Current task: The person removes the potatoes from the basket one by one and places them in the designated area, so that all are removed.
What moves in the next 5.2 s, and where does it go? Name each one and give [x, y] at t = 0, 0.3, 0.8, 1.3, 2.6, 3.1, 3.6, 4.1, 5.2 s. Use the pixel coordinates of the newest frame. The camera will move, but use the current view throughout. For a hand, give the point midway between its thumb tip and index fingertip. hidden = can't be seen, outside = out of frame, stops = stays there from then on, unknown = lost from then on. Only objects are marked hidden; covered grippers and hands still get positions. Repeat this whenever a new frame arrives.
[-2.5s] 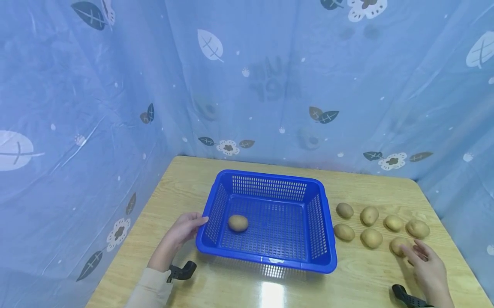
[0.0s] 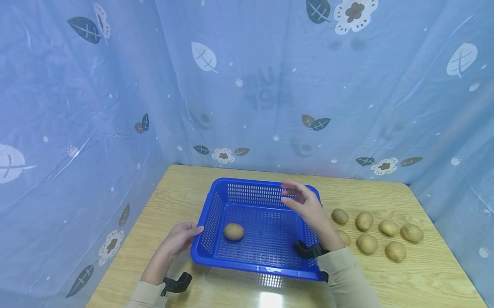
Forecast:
brown potato: [234, 232] [234, 232] [234, 232] [234, 232] [234, 232] [233, 232] [234, 231] [237, 230] [244, 205]
right hand: [285, 191] [275, 188] [259, 189] [248, 199] [231, 229] [232, 234] [232, 234] [236, 233] [240, 208]

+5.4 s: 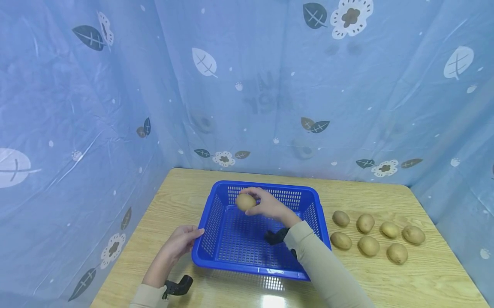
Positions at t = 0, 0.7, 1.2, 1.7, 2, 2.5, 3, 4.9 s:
brown potato: [246, 202] [254, 198] [272, 191] [301, 187] [325, 191] [367, 203] [402, 219] hidden
right hand: [243, 204] [251, 199] [270, 191] [300, 187] [324, 190] [368, 203] [403, 216] unknown

